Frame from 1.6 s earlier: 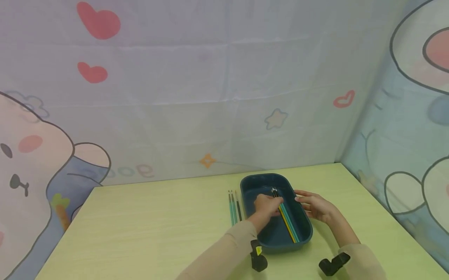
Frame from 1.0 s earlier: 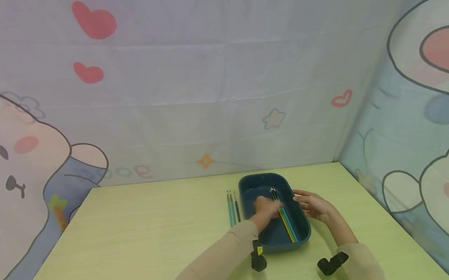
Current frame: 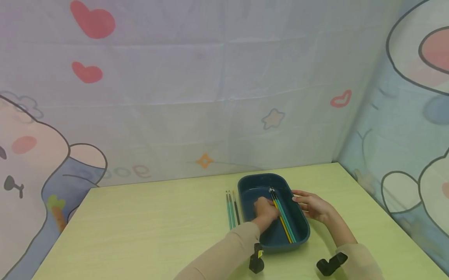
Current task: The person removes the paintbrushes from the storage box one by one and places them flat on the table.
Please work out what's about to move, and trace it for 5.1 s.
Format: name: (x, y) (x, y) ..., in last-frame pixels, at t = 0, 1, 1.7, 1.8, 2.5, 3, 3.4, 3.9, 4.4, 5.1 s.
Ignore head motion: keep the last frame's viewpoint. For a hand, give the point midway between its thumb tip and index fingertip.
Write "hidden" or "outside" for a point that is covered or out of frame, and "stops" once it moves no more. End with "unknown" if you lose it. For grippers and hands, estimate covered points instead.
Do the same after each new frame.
yellow paintbrush: (281, 217) (278, 218) (276, 216) (276, 216) (277, 210) (276, 207) (274, 205) (269, 205) (261, 207) (247, 211)
left hand: (274, 207) (270, 208) (269, 200) (269, 199) (269, 193) (269, 191) (267, 189) (262, 187) (253, 188) (240, 193)

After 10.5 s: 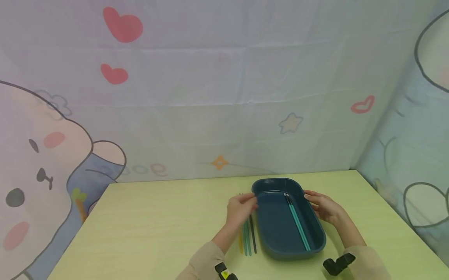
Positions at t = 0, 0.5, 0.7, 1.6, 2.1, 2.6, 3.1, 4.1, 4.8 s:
left hand: (252, 193) (263, 191) (268, 192) (280, 194) (286, 195) (287, 199) (289, 202) (289, 210) (288, 214)

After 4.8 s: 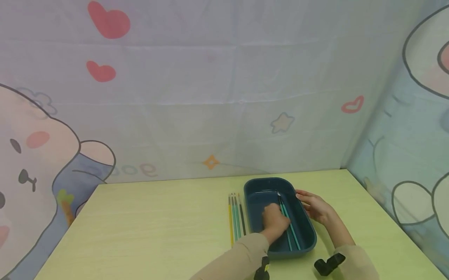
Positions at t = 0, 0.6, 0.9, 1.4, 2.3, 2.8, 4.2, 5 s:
teal paintbrush: (286, 222) (285, 221) (286, 220) (288, 217) (287, 214) (282, 209) (270, 210) (255, 212)
left hand: (280, 213) (280, 210) (280, 206) (283, 202) (281, 199) (276, 196) (264, 196) (250, 198)

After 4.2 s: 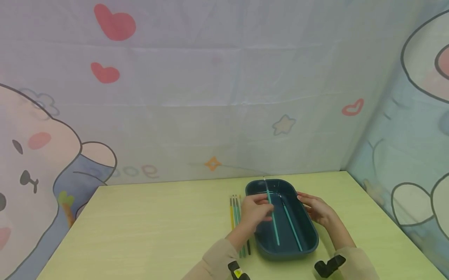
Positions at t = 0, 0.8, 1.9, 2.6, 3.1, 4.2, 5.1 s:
teal paintbrush: (272, 212) (258, 213) (241, 219) (234, 221) (230, 223) (229, 227) (228, 227)
left hand: (266, 198) (252, 199) (238, 205) (230, 209) (226, 210) (227, 214) (227, 214)

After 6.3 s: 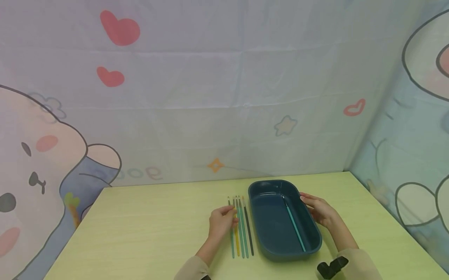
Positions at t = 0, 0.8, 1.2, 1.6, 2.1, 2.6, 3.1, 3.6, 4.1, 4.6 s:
left hand: (232, 204) (247, 194) (257, 192) (265, 192) (273, 193) (279, 194) (282, 198) (285, 203) (287, 207) (287, 210)

